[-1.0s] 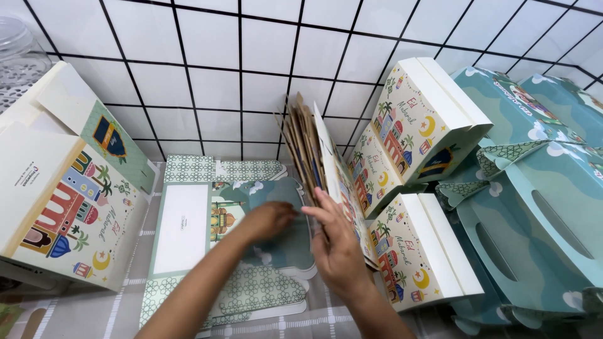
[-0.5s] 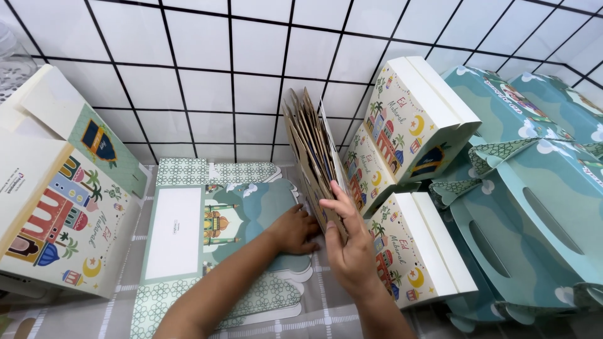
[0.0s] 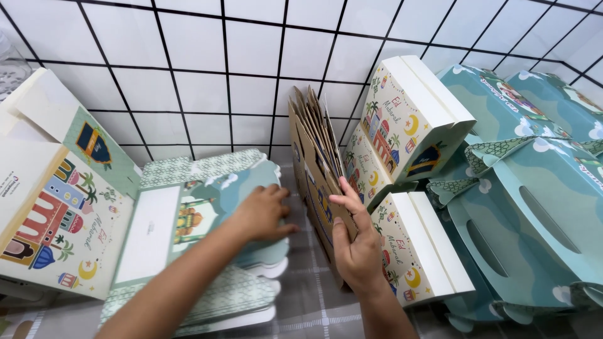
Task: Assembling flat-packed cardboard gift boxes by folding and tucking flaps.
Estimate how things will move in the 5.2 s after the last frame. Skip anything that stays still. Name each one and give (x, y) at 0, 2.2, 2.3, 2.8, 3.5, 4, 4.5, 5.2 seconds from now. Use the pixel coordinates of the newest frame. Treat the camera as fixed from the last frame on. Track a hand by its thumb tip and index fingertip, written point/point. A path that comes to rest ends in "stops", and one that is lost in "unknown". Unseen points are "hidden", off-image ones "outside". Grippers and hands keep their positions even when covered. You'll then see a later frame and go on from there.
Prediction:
stack of flat green mosque-print boxes: (196, 235) (50, 200) stops
stack of flat brown cardboard boxes: (318, 179) (321, 187) (321, 186) (318, 185) (309, 182) (247, 209) (234, 233) (163, 243)
cream Eid Mubarak gift box: hidden (336, 157) (337, 157) (335, 157) (333, 171) (313, 217) (304, 223) (250, 228)
left hand: (300, 230)/(287, 217) (6, 92)/outside unknown
right hand: (337, 220)/(331, 201) (335, 223)/(326, 202) (336, 224)/(326, 202) (335, 224)/(327, 202) (319, 226)/(308, 209) (250, 285)/(220, 251) (243, 264)/(243, 225) (304, 215)/(324, 202)

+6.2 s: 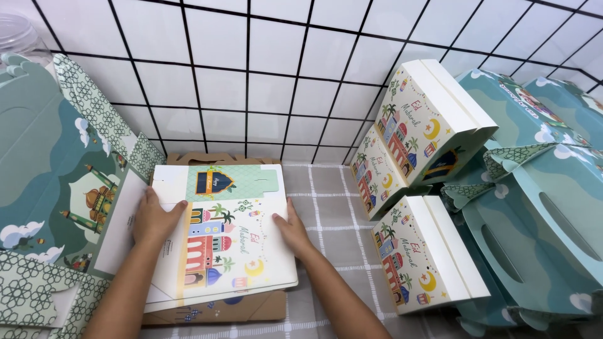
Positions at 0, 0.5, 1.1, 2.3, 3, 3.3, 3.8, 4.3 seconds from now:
stack of flat brown cardboard boxes: (221, 309) (162, 231) stops
cream Eid Mubarak gift box: (226, 234) (222, 232) (219, 231) (228, 226) (249, 209) (248, 212) (257, 205) (259, 189)
flat cream Eid Mubarak box: (226, 297) (224, 288) (248, 268) stops
left hand: (182, 200)/(147, 188) (179, 201)/(147, 191) (252, 203)/(238, 175) (235, 206)/(229, 184) (271, 245)/(269, 212) (272, 271)/(278, 216) (273, 269)/(286, 207) (259, 229)/(255, 182)
right hand: (274, 215)/(289, 200) (266, 215)/(283, 198) (290, 211)/(291, 197) (286, 218)/(293, 195) (308, 218)/(318, 201) (308, 218)/(315, 202) (316, 213)/(322, 197) (330, 211)/(339, 197)

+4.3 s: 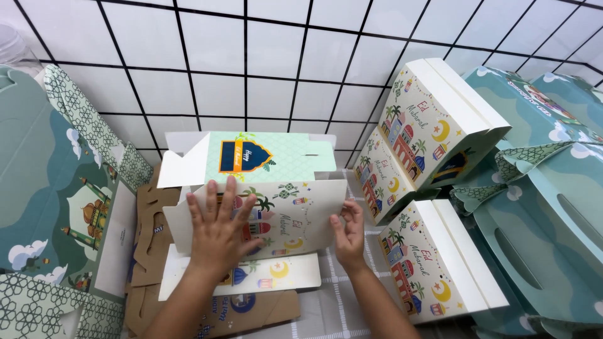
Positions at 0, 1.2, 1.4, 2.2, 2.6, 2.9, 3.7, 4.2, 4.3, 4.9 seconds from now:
cream Eid Mubarak gift box: (259, 198) (272, 166) (267, 185) (257, 214) (258, 213) (259, 206) (263, 205) (291, 195) (291, 195) (251, 213)
left hand: (261, 240)/(255, 191) (207, 211)/(184, 198) (220, 208)/(194, 192) (220, 216)/(202, 192) (221, 212)/(202, 191) (206, 191)/(196, 186) (206, 209)/(203, 195) (241, 216)/(230, 200) (250, 218)/(241, 203) (191, 192)/(187, 189)
right hand: (334, 218)/(343, 203) (333, 235)/(353, 204) (336, 238)/(338, 204) (322, 219)/(311, 208) (325, 218)/(321, 203) (343, 211)/(331, 202) (366, 215)/(331, 205) (358, 243)/(335, 206) (319, 258)/(327, 216) (288, 263)/(283, 235)

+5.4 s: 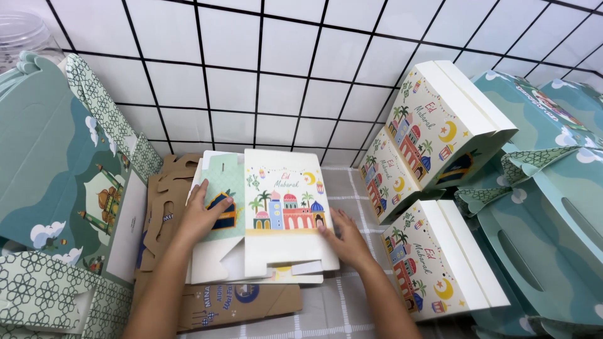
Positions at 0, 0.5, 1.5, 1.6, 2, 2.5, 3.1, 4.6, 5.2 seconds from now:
cream Eid Mubarak gift box: (269, 212) (280, 197) (271, 194) (271, 194) (264, 192) (265, 191) (272, 191) (277, 190) (284, 189)
left hand: (233, 199)/(206, 181) (244, 197)/(230, 180) (236, 264)/(242, 189) (230, 261)/(241, 193) (237, 240)/(237, 195) (240, 220)/(238, 189) (244, 219)/(245, 214) (247, 220)/(260, 211) (263, 233)/(272, 191)
right hand: (316, 229)/(326, 211) (316, 234)/(332, 196) (321, 239)/(325, 207) (320, 240)/(321, 215) (307, 243)/(306, 225) (310, 246)/(313, 216) (314, 237)/(318, 234) (300, 249)/(310, 221) (323, 226)/(320, 215)

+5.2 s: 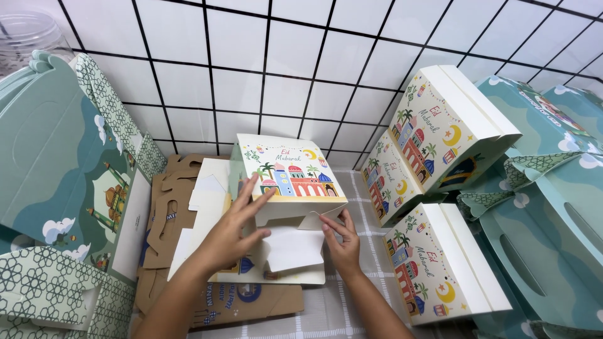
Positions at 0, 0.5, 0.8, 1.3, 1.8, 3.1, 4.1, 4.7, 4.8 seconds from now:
left hand: (267, 233)/(276, 191) (257, 235)/(265, 176) (259, 214)/(247, 168) (269, 212)/(227, 172) (272, 211)/(242, 176) (270, 218)/(232, 173) (278, 240)/(221, 172) (251, 205)/(218, 169) (248, 205)/(214, 172)
right hand: (325, 228)/(323, 216) (303, 245)/(319, 211) (302, 244)/(318, 209) (313, 234)/(325, 212) (315, 224)/(345, 198) (315, 214)/(366, 164) (308, 230)/(363, 170) (323, 232)/(355, 174) (339, 246)/(344, 183)

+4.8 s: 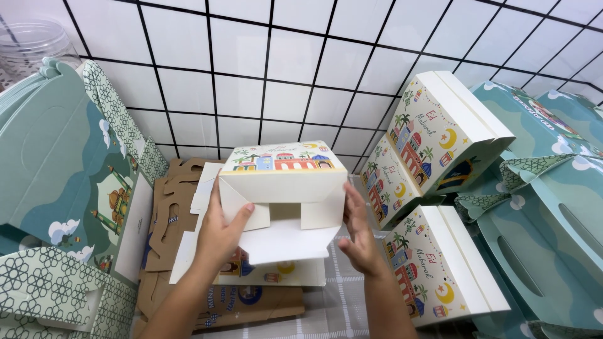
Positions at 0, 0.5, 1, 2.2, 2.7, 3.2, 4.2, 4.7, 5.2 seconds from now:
cream Eid Mubarak gift box: (283, 190) (297, 185) (298, 191) (296, 197) (295, 202) stops
left hand: (250, 208)/(217, 176) (251, 210)/(252, 191) (259, 211)/(235, 178) (259, 217)/(234, 183) (275, 218)/(232, 179) (272, 215)/(232, 176) (278, 220)/(229, 175) (276, 221)/(225, 176) (272, 219)/(231, 173)
right hand: (340, 247)/(344, 185) (329, 214)/(328, 214) (326, 211)/(353, 185) (321, 216)/(359, 179) (321, 215)/(355, 179) (316, 216)/(353, 177) (310, 216)/(353, 181) (304, 215)/(357, 177) (311, 213)/(367, 173)

